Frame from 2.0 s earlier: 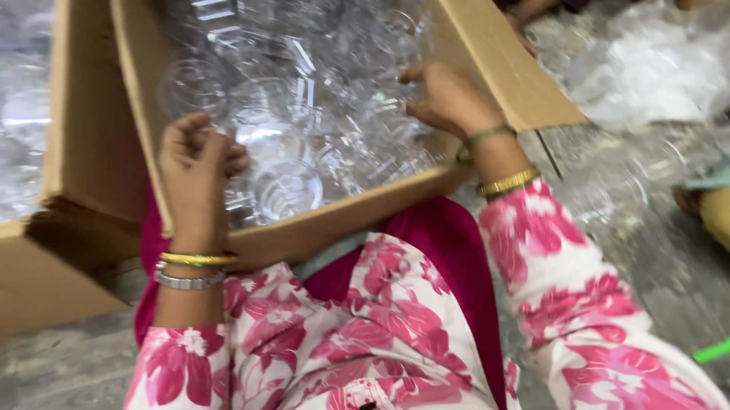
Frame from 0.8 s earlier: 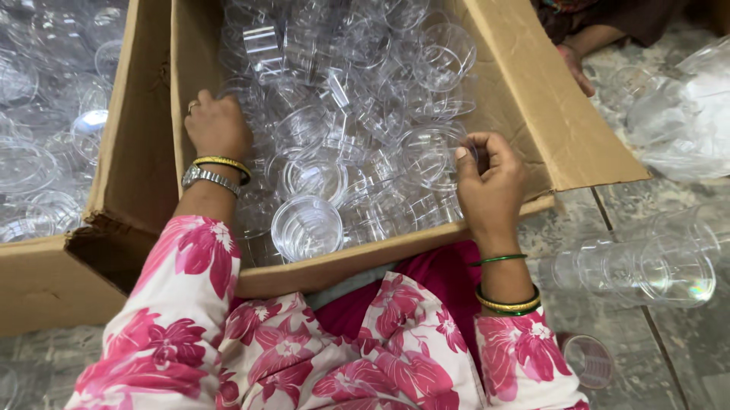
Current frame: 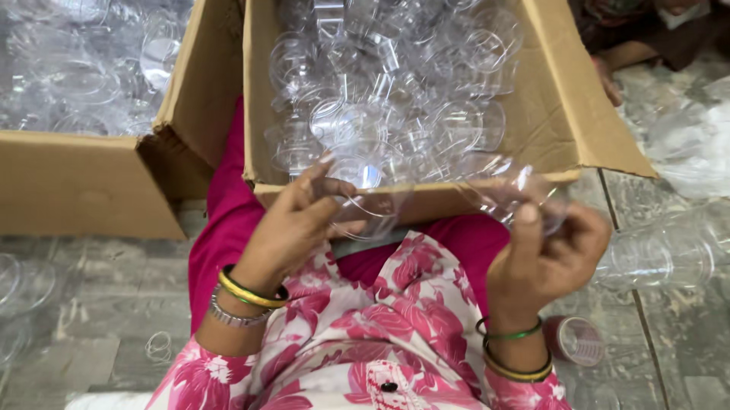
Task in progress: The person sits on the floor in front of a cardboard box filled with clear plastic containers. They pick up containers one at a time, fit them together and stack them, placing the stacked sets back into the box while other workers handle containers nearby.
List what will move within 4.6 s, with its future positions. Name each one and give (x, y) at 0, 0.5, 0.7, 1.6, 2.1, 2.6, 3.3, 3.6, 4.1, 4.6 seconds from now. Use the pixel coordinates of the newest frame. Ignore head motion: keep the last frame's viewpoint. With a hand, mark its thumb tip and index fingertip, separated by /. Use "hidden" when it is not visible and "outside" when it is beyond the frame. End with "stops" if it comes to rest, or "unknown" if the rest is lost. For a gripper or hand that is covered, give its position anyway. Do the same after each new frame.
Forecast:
clear plastic container: (367, 205) (406, 235) (387, 237) (385, 243) (390, 250) (383, 253) (505, 332) outside (599, 406) outside
clear round plastic lid: (513, 194) (439, 242) (425, 244) (434, 241) (427, 256) (438, 340) (525, 346) outside outside outside
left hand: (336, 200)/(333, 160) (369, 236)/(382, 202) (346, 226)/(376, 187) (389, 241)/(384, 192) (397, 267)/(389, 199) (392, 260)/(375, 214) (385, 264)/(389, 240) (370, 271)/(379, 253) (374, 273)/(380, 257) (370, 278)/(379, 264)
right hand: (526, 207)/(556, 205) (428, 294)/(453, 253) (427, 286)/(437, 241) (419, 285)/(452, 191) (413, 304)/(444, 210) outside/(425, 303) (503, 402)/(508, 316) outside/(620, 392) outside/(612, 400) outside/(606, 398)

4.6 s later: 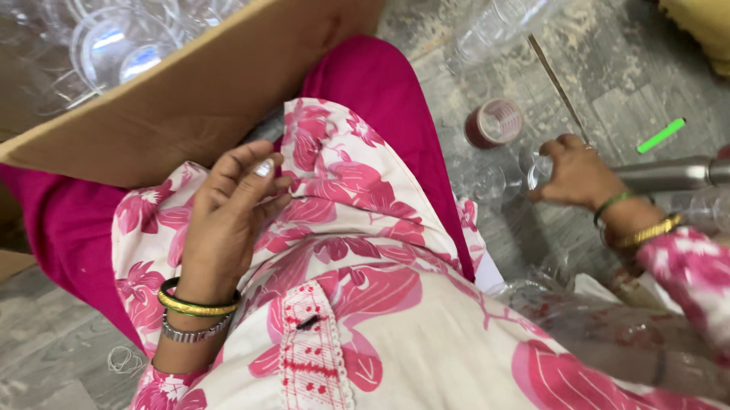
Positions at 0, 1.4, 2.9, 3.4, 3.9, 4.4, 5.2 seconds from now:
clear plastic container: (529, 172) (556, 158) hidden hidden hidden hidden hidden
clear round plastic lid: (545, 173) (576, 152) hidden hidden hidden hidden hidden
clear plastic container: hidden outside outside outside outside outside (212, 73)
clear round plastic lid: hidden hidden outside (218, 56) (213, 58) outside outside
left hand: (261, 170)/(268, 150) (258, 137)/(262, 115) outside (116, 47)/outside (103, 67)/outside (144, 49)/(106, 1) (152, 77)/(189, 62)
right hand: (531, 197)/(538, 154) (557, 181)/(552, 135) outside (221, 62)/outside (227, 46)/outside outside outside

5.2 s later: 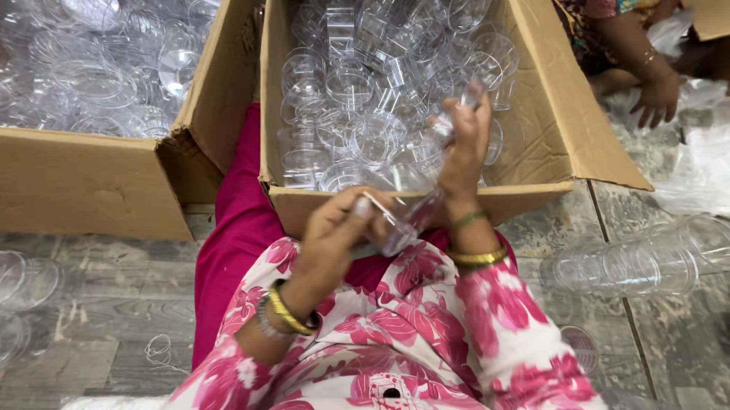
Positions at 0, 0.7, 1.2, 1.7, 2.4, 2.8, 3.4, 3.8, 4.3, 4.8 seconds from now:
clear plastic container: (399, 220) (387, 266) (381, 269) (404, 281) (441, 284) (410, 284) (410, 288) (491, 250) (537, 279) (534, 262)
clear round plastic lid: (459, 114) (418, 272) (401, 272) (438, 286) (469, 292) (436, 290) (436, 292) (519, 251) (557, 276) (554, 259)
left hand: (366, 204)/(390, 208) (366, 221)/(410, 227) (378, 241)/(399, 223) (375, 257)/(395, 233) (398, 254)/(421, 234) (382, 248)/(415, 247) (391, 263)/(410, 248) (423, 268)/(410, 235) (402, 265)/(408, 258) (396, 255)/(403, 248)
right hand: (465, 110)/(478, 80) (413, 288)/(431, 214) (408, 301)/(417, 217) (399, 319)/(412, 232) (439, 324)/(459, 242) (424, 321)/(441, 237) (420, 330)/(442, 240) (482, 272)/(541, 221) (523, 293)/(558, 285) (576, 233)/(595, 236)

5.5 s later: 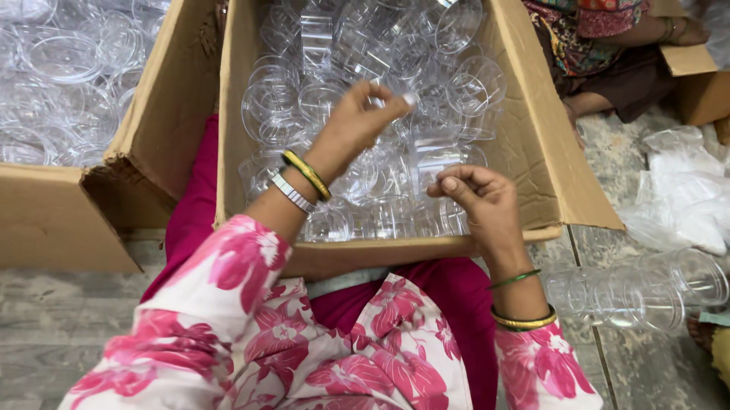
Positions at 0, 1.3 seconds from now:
clear plastic container: (390, 114) (378, 137)
clear round plastic lid: (439, 166) (411, 141)
left hand: (407, 102)/(395, 101) (382, 102)/(383, 105)
right hand: (442, 180)/(435, 177) (419, 142)/(422, 128)

